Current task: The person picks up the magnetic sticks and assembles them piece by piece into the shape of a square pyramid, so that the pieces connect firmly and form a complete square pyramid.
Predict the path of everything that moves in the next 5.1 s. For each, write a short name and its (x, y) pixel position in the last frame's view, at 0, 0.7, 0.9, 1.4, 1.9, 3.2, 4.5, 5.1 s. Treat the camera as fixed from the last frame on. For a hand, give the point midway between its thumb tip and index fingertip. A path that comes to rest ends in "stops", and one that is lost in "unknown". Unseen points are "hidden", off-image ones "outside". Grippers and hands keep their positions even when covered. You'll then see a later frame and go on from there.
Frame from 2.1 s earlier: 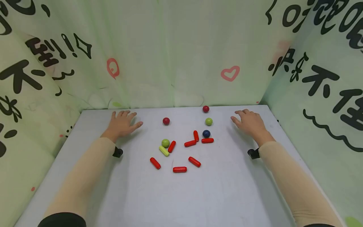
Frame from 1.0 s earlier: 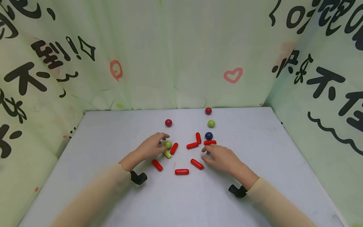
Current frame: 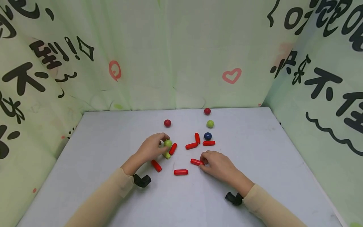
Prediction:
green magnetic ball: (168, 144) (179, 155) (180, 157) stops
blue magnetic ball: (208, 136) (208, 136) (208, 136) (208, 136) (208, 136) (215, 137) (211, 154) (203, 156)
left hand: (175, 144) (185, 155) (186, 156) stops
right hand: (205, 164) (204, 161) (204, 160) (202, 159) (201, 158) (218, 137) (213, 154) (204, 156)

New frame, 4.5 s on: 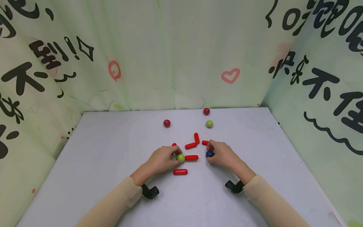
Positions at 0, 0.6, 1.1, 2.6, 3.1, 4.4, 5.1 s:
green magnetic ball: (180, 158) (181, 158) (184, 157) (201, 148) stops
red magnetic stick: (192, 158) (192, 158) (193, 159) (202, 158) stops
blue magnetic ball: (210, 154) (202, 156) hidden (203, 169) stops
red magnetic stick: (180, 172) (180, 172) (180, 172) (184, 170) (191, 169) stops
left hand: (186, 158) (186, 158) (189, 156) (190, 169) (195, 168) (178, 139) (173, 123)
right hand: (212, 154) (203, 156) (199, 157) (205, 149) stops

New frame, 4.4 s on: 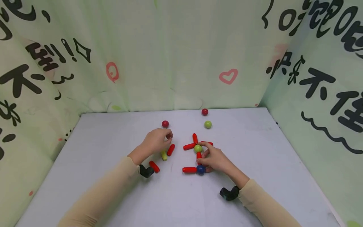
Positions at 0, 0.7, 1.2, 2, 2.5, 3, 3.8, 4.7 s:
red magnetic ball: (165, 124) (166, 125) (165, 132) (171, 144) (174, 158) (177, 170) stops
left hand: (177, 140) (171, 124) (172, 133) (178, 145) (181, 159) (186, 168) (188, 171) (180, 150)

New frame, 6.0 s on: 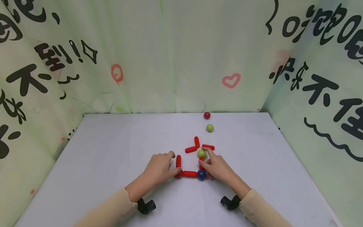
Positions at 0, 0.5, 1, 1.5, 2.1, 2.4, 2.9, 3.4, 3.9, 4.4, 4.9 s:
green magnetic ball: (201, 154) (202, 159) (199, 174) stops
red magnetic stick: (201, 163) (199, 169) (189, 178) (189, 177) (189, 177) (189, 177) (188, 177) stops
blue magnetic ball: (201, 175) (196, 180) (178, 183) (178, 183) (178, 181) (177, 181) (178, 181) (175, 178) stops
red magnetic stick: (190, 174) (185, 174) (176, 171) (177, 169) (177, 171) (177, 168) stops
red magnetic ball: (179, 174) (175, 168) (175, 160) (176, 159) (177, 159) (177, 159) (176, 159) (177, 156) hidden hidden hidden
red magnetic stick: (179, 162) (180, 160) (185, 159) (186, 159) (187, 158) stops
green magnetic ball: (210, 128) (210, 128) (210, 128) (210, 128) (210, 130) (211, 132) (201, 152) (198, 157) stops
red magnetic stick: (191, 149) (191, 149) (191, 149) (191, 149) (191, 149) (191, 149) (191, 149) (191, 149) (191, 150) (194, 141) (197, 158)
left hand: (182, 163) (181, 166) (182, 159) (188, 167) (186, 178) (185, 170) (185, 169) (185, 170) (184, 173) (184, 170) (184, 170)
right hand: (205, 155) (205, 159) (206, 164) (218, 134) (213, 131) (214, 130) (203, 151) (201, 151) (197, 147) (198, 142) (202, 158)

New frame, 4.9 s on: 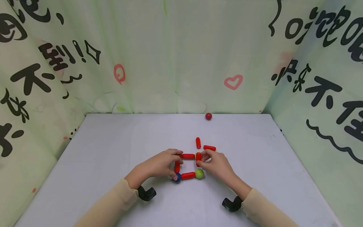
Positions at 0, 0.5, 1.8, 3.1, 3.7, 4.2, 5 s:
green magnetic ball: (200, 173) (201, 178) (208, 157) (207, 157) (205, 156) stops
red magnetic stick: (188, 175) (190, 177) (208, 168) (208, 167) (207, 167) stops
blue magnetic ball: (177, 178) (178, 178) (208, 179) stops
red magnetic stick: (177, 167) (178, 167) (196, 176) stops
red magnetic stick: (188, 156) (188, 156) (187, 163) (185, 164) stops
green magnetic ball: (199, 156) (199, 155) (187, 154) (187, 154) (184, 155) stops
red magnetic stick: (199, 143) (199, 143) (199, 143) (199, 143) (199, 143) (199, 143) (188, 142)
left hand: (185, 170) (186, 171) (192, 171) (192, 162) (191, 160) (200, 142) (194, 142)
right hand: (203, 159) (204, 166) (208, 145) (213, 150) (210, 153) stops

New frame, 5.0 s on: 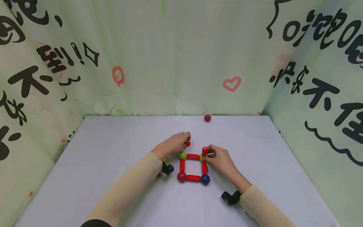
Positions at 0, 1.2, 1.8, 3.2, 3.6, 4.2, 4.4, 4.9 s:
green magnetic ball: (203, 158) (203, 155) (203, 154) (202, 150) (204, 155) (192, 170) stops
red magnetic stick: (204, 168) (204, 165) (204, 164) (202, 160) (200, 164) (182, 170) stops
blue magnetic ball: (205, 179) (205, 175) (205, 174) (201, 169) (195, 173) (170, 170) stops
red magnetic stick: (193, 178) (193, 174) (193, 174) (190, 167) (185, 167) (171, 159) stops
red magnetic ball: (181, 177) (182, 173) (181, 172) (179, 164) (177, 161) (171, 150) stops
red magnetic stick: (182, 166) (182, 163) (182, 162) (182, 154) (182, 153) stops
green magnetic ball: (183, 156) (183, 153) (183, 152) (183, 146) (187, 145) (192, 150) stops
red magnetic stick: (193, 157) (193, 154) (193, 153) (193, 148) (196, 150) (192, 158) stops
red magnetic stick: (204, 152) (204, 149) (204, 148) (203, 144) (206, 149) (195, 164) stops
lime green magnetic stick: (166, 161) (166, 161) (167, 163) (179, 156) (177, 153) (173, 144) stops
red magnetic stick: (158, 174) (158, 174) (158, 174) (158, 174) (158, 174) (158, 174) (158, 174) (160, 165)
left hand: (193, 144) (186, 148) (174, 156) (185, 157) (183, 158) (168, 149) (158, 157) (166, 164)
right hand: (208, 154) (207, 154) (207, 154) (206, 149) (209, 154) (199, 169) (201, 164) (199, 155)

